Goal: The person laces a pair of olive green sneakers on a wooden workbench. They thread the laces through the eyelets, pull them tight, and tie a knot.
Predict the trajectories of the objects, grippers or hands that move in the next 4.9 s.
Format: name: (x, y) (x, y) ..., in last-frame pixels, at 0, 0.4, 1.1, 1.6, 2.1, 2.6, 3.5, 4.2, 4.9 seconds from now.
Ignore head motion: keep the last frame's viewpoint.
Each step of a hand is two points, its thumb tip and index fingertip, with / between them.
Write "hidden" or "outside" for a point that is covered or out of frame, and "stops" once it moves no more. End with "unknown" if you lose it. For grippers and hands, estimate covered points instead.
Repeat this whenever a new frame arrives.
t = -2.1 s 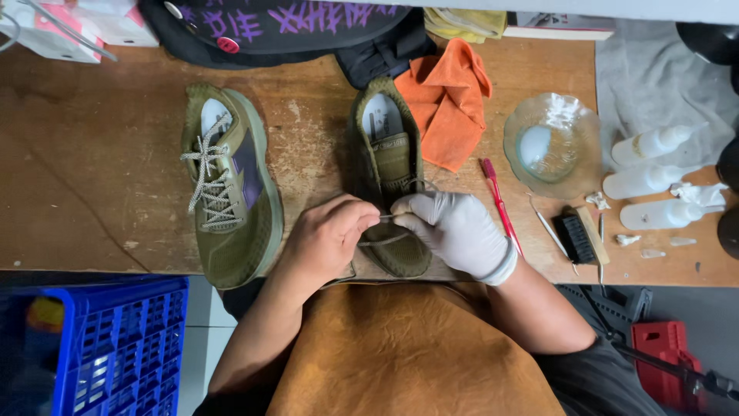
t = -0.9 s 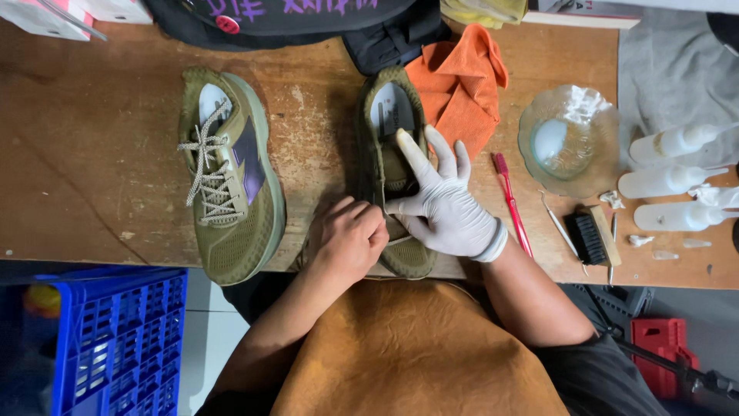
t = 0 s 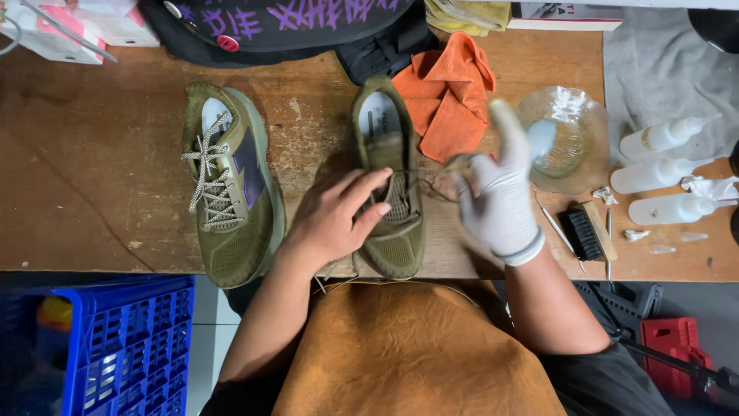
olive speckled shoelace: (413, 185) (409, 190) (443, 210) (395, 190) (388, 183) (363, 205) (344, 184) (380, 234) (388, 224)
left hand: (385, 204)/(391, 172) (377, 178)/(387, 171) (367, 190)/(376, 184) (385, 170)/(392, 162) (370, 155)/(386, 163) (290, 141)/(294, 143) (280, 100)/(290, 103) (395, 236)/(401, 189) (390, 195)/(382, 204)
right hand: (451, 170)/(470, 169) (423, 194)/(416, 170) (484, 224)/(465, 223) (411, 194)/(405, 203) (409, 221)/(426, 203) (382, 242)/(397, 190) (399, 306)/(394, 263) (435, 302)/(420, 293) (424, 261)/(419, 238)

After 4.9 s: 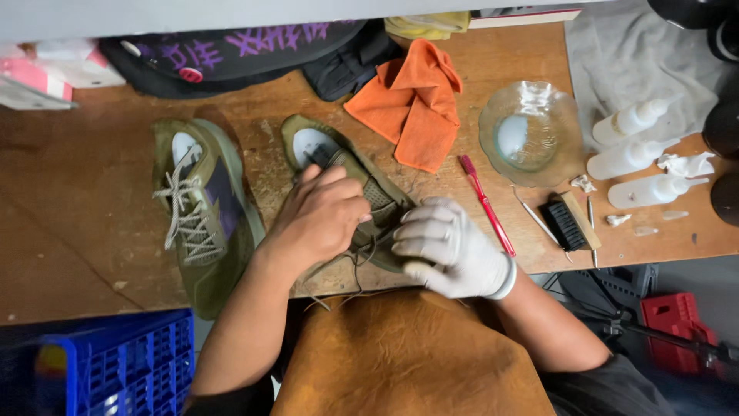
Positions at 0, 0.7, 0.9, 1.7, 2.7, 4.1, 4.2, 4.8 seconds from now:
olive speckled shoelace: (365, 240) (364, 206) (353, 197) (364, 226) (348, 182) (364, 215) (371, 201) (372, 209)
left hand: (364, 211)/(357, 221) (340, 144)/(338, 151) (291, 122)/(295, 124) (345, 202)/(342, 207) (314, 122)/(319, 120) (324, 185)/(353, 179) (364, 227)/(378, 234) (368, 222)/(372, 222)
right hand: (402, 275)/(395, 253) (403, 276)/(398, 266) (406, 278)/(401, 270) (405, 281)/(405, 270) (402, 287)/(392, 270) (388, 232)/(392, 225) (391, 232)/(394, 227) (387, 230)/(388, 219)

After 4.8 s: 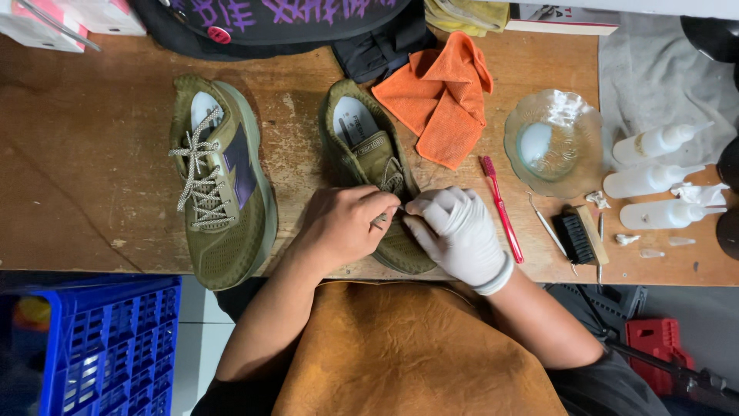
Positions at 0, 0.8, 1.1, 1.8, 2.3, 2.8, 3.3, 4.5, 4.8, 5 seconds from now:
olive green sneaker: (379, 176) (383, 176) (385, 181) (386, 172) (387, 158) (387, 158) (386, 160) (379, 159) stops
olive speckled shoelace: (396, 196) (399, 209) (396, 214) (385, 189) (375, 184) (386, 193) (380, 181) (386, 200) (383, 196) (379, 196)
left hand: (391, 209)/(395, 210) (382, 207)/(391, 209) (395, 186)/(407, 167) (364, 150)/(370, 161) (328, 132)/(333, 139) (385, 182)/(378, 190) (386, 164)/(380, 163) (379, 200)/(380, 203) (370, 200)/(362, 215) (362, 199)/(363, 217)
right hand: (407, 220)/(410, 208) (427, 215)/(421, 213) (427, 221)/(418, 218) (436, 219)/(421, 223) (396, 229)/(404, 211) (403, 232)/(406, 208) (410, 232)/(408, 188) (397, 208)/(395, 200) (397, 208)/(395, 198) (385, 208)/(385, 199)

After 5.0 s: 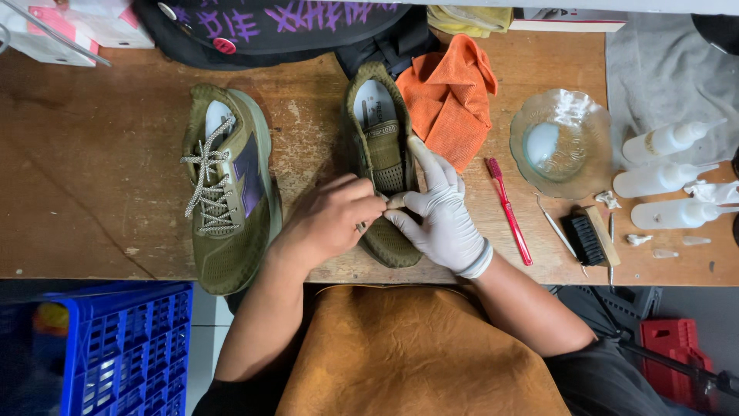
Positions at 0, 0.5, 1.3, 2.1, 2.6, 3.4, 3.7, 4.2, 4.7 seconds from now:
olive green sneaker: (383, 165) (383, 165) (383, 165) (384, 168) (388, 188) (384, 213) (383, 212) (386, 215) (380, 217)
olive speckled shoelace: (383, 202) (375, 206) (383, 185) (389, 187) (370, 180) (379, 228) (379, 228) (379, 228) (370, 226)
left hand: (366, 206)/(368, 224) (365, 187)/(377, 198) (381, 176)/(378, 190) (377, 159)/(393, 166) (325, 161)/(344, 144) (388, 173)/(386, 164) (385, 172)/(387, 165) (382, 178)/(394, 147) (393, 167)/(409, 127)
right hand: (390, 214)/(390, 204) (386, 216)/(383, 208) (386, 213)/(387, 198) (396, 262)/(395, 231) (428, 287)/(420, 264) (407, 207)/(398, 180) (407, 204)/(411, 169) (400, 219)/(404, 172) (388, 235)/(409, 174)

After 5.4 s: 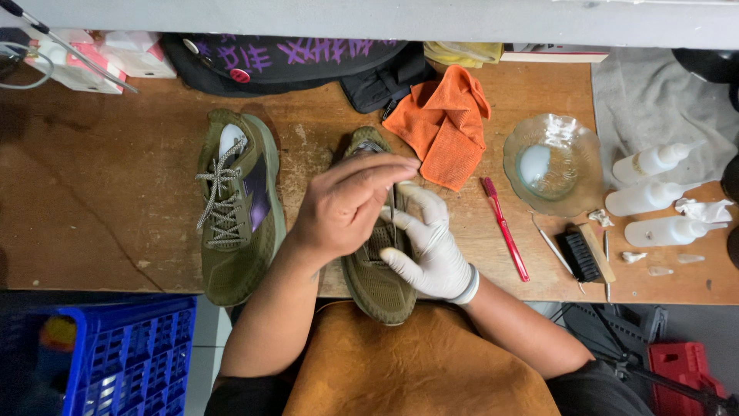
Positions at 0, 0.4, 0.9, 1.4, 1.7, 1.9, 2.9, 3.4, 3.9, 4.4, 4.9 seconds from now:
olive green sneaker: (375, 229) (405, 225) (405, 225) (405, 225) (405, 225) (405, 225) (405, 225) (405, 225) (405, 225) (406, 224) (411, 226)
olive speckled shoelace: (391, 220) (391, 211) (371, 203) (444, 242) (413, 260) (413, 249) (417, 258) (410, 252) (302, 227) (335, 225) (387, 230)
left hand: (389, 176)/(417, 170) (390, 160)/(409, 138) (288, 133)/(279, 105) (440, 275)/(438, 304) (399, 217)/(417, 204) (423, 217)/(436, 204) (421, 211)/(434, 195) (413, 196)/(431, 194) (138, 168)/(107, 144) (184, 161)/(165, 170) (351, 143)/(361, 151)
right hand: (381, 257)/(383, 214) (380, 272)/(397, 192) (464, 252)/(455, 258) (408, 238)/(398, 243) (415, 245)/(408, 260) (398, 264)/(410, 285) (409, 212)/(425, 249) (400, 246)/(402, 258) (424, 281)/(393, 264) (445, 227)/(426, 228) (439, 308)/(447, 216)

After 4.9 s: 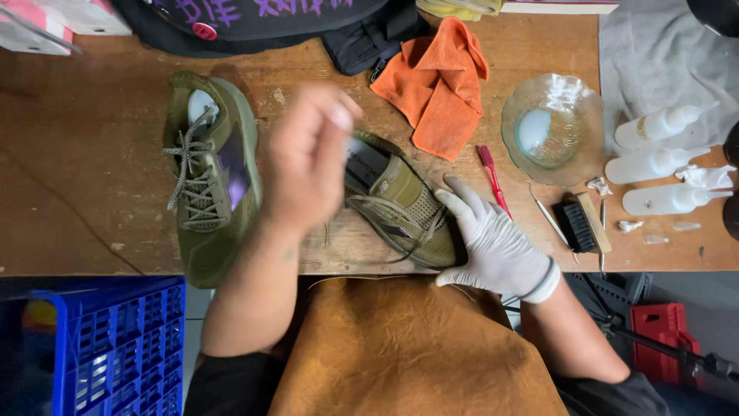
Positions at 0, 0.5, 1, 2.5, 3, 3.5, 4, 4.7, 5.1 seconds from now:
olive green sneaker: (402, 205) (417, 205) (395, 190) (436, 173) (409, 190) (399, 201) (395, 205) (409, 198) (398, 203)
olive speckled shoelace: (375, 210) (302, 199) (321, 218) (273, 183) (237, 216) (287, 217) (361, 219) (392, 209) (377, 214)
left hand: (331, 112)/(343, 122) (33, 72)/(47, 74) (435, 218)/(424, 198) outside outside unknown
right hand: (432, 286)/(440, 190) (489, 247)/(487, 188) (465, 228)/(467, 162) (550, 126)/(540, 117) (508, 150)/(499, 146) (457, 195)/(464, 192) (454, 199)/(459, 194) (468, 209)/(466, 196) (449, 252)/(462, 177)

